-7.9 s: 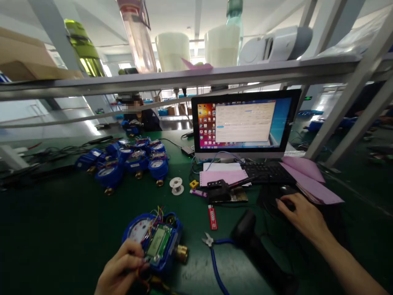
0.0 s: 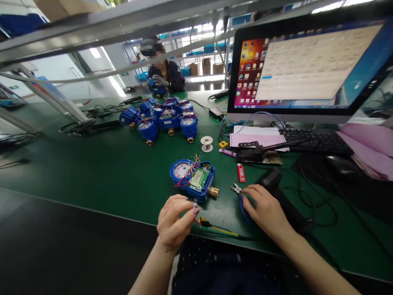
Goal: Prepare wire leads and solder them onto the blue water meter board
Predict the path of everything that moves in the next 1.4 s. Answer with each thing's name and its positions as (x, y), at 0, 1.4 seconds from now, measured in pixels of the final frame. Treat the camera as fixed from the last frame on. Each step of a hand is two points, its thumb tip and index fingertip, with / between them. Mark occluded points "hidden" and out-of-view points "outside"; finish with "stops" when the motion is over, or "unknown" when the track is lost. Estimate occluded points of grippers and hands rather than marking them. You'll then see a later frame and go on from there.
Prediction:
red lighter: (241, 173) (227, 218)
multicolored wire lead with pin connector: (208, 225) (218, 239)
left hand: (193, 211)/(198, 212) (214, 217)/(215, 220)
right hand: (244, 197)/(241, 193) (221, 202)/(230, 230)

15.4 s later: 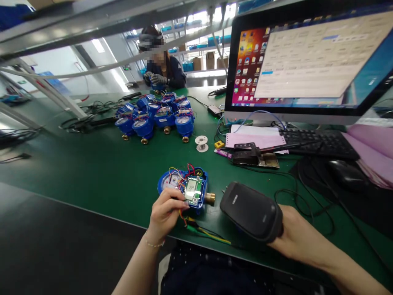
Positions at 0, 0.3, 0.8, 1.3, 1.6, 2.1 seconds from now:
black handheld barcode scanner: (253, 213) (239, 205) (239, 206) (240, 206) (241, 207) (241, 211)
right hand: (263, 226)/(258, 223) (250, 223)/(252, 221) (253, 226)/(252, 222) (253, 226)/(251, 220) (255, 227)/(255, 224) (255, 230)/(253, 226)

